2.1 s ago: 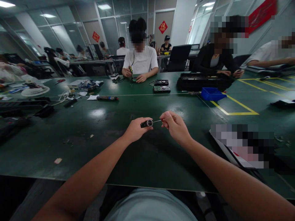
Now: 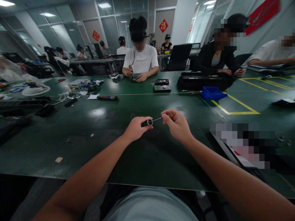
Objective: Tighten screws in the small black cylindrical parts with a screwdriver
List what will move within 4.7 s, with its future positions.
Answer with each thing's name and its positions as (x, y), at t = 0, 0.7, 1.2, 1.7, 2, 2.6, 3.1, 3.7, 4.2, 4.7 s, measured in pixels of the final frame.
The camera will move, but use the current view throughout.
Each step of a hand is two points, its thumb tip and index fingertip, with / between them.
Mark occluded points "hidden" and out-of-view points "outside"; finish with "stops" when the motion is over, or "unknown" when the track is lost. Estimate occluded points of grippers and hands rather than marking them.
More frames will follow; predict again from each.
right hand: (162, 114)/(161, 115) (161, 114)/(162, 116) (163, 112)/(163, 113) (161, 115)/(162, 116) (163, 111)/(162, 117) (164, 112)/(161, 115) (168, 109)/(166, 113) (164, 113)/(163, 115) (164, 116)/(163, 112) (166, 114)/(162, 114)

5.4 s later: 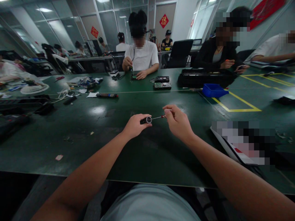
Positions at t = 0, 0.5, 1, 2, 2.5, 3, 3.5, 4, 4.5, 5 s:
right hand: (166, 110)/(163, 110) (165, 110)/(162, 111) (168, 105)/(167, 110) (164, 111)/(162, 111) (165, 111)/(161, 109) (165, 109)/(162, 112) (171, 104)/(168, 109) (167, 108)/(164, 111) (165, 110)/(163, 113) (165, 111)/(163, 112)

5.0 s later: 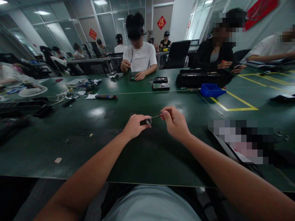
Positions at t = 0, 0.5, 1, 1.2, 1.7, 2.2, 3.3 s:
small black cylinder with silver rim: (147, 122) (145, 120) (145, 119) (145, 119) (145, 120) (145, 121) (136, 118)
left hand: (151, 126)/(152, 118) (150, 124)/(151, 116) (150, 124)/(150, 115) (149, 124)/(150, 115) (150, 124)/(150, 116) (150, 125)/(150, 118) (142, 110)/(143, 112)

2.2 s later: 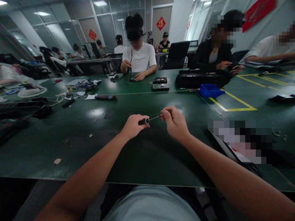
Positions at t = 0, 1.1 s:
small black cylinder with silver rim: (145, 122) (135, 118)
left hand: (149, 126)/(150, 118) (142, 111)/(142, 112)
right hand: (165, 111)/(162, 113) (159, 114)/(160, 117)

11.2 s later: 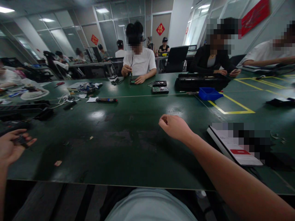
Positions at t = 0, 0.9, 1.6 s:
small black cylinder with silver rim: (20, 141) (71, 127) (152, 126)
left hand: (27, 136)/(25, 131) (73, 127)/(75, 119) (154, 131)/(157, 123)
right hand: (160, 120)/(161, 124) (159, 120)/(160, 124) (169, 110)/(166, 117)

